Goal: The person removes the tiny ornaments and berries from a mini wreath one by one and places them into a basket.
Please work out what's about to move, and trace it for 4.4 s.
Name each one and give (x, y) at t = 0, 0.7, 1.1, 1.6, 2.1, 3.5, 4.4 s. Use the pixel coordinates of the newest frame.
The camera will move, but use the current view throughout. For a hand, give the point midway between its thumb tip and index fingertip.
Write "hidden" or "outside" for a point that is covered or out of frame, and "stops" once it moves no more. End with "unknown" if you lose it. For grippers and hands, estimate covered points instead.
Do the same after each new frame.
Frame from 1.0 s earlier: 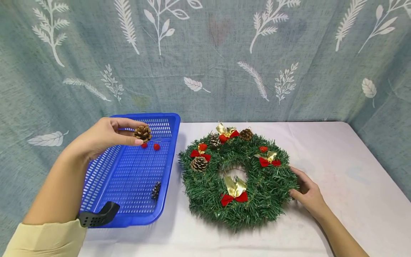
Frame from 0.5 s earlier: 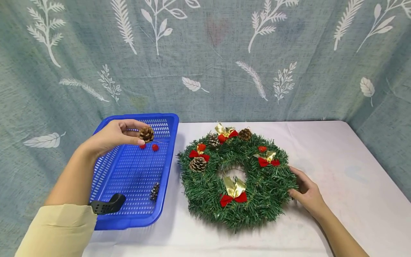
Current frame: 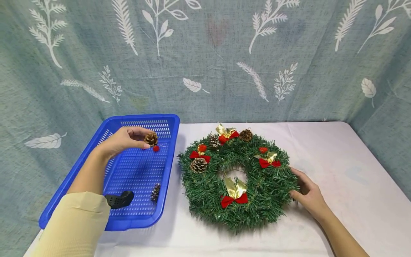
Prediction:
small brown pine cone: (151, 139) (161, 149) (162, 153) stops
left hand: (146, 141) (154, 150) (155, 152) (155, 157) (154, 155) (155, 127) (167, 107)

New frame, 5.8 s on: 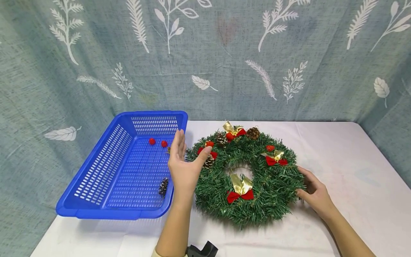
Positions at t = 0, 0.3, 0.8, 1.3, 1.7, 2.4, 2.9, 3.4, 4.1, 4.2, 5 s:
large white-tipped pine cone: (208, 162) (208, 162) (208, 162) (208, 162) (208, 162) (204, 161) (201, 157) (201, 155) (200, 151) (197, 151) (193, 153)
left hand: (185, 138) (196, 144) (200, 150) (199, 155) (200, 156) (202, 156) (198, 152) (197, 150) (195, 147) (195, 146) (190, 147)

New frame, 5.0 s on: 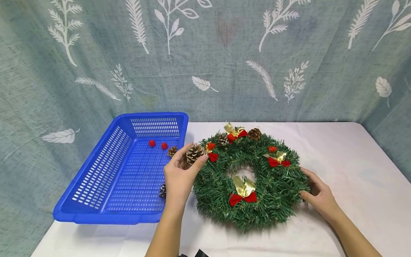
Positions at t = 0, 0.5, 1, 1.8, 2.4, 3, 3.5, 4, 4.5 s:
large white-tipped pine cone: (195, 153) (189, 153) (184, 155) (159, 162) (147, 173) (148, 180) (150, 180) (151, 186) (152, 188)
left hand: (191, 149) (186, 148) (182, 150) (156, 157) (145, 167) (144, 175) (145, 177) (147, 186) (146, 183)

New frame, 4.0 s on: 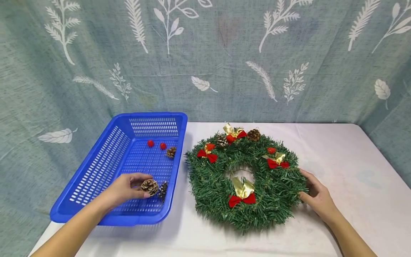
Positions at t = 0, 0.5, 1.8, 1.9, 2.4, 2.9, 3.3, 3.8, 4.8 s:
left hand: (145, 186) (144, 183) (159, 159) (162, 157) (176, 152) (195, 141) (208, 126) (227, 109) (277, 112)

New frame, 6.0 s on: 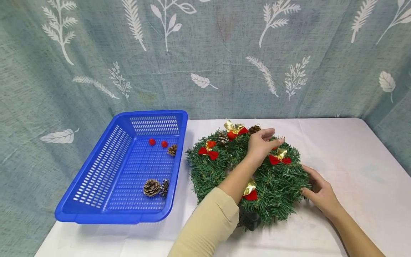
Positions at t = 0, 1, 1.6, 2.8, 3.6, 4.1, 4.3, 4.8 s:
red berry ornament: (274, 148) (274, 148) (273, 147) (276, 141) (272, 134) (266, 133) (261, 133) (246, 128)
left hand: (271, 135) (270, 146) (268, 145) (274, 141) (270, 136) (264, 136) (259, 135) (243, 129)

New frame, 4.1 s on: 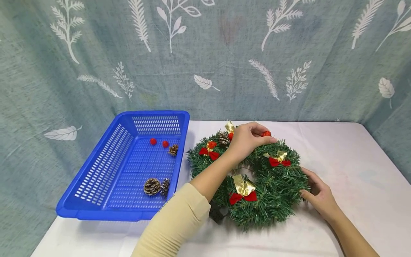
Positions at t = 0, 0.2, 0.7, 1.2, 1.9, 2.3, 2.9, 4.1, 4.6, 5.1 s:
red berry ornament: (266, 134) (262, 134) (247, 129) (231, 121) (211, 113) (192, 111) (171, 120) (161, 153) (159, 155) (160, 156)
left hand: (265, 137) (260, 136) (244, 130) (228, 122) (208, 114) (189, 113) (167, 121) (157, 154) (155, 155) (155, 141)

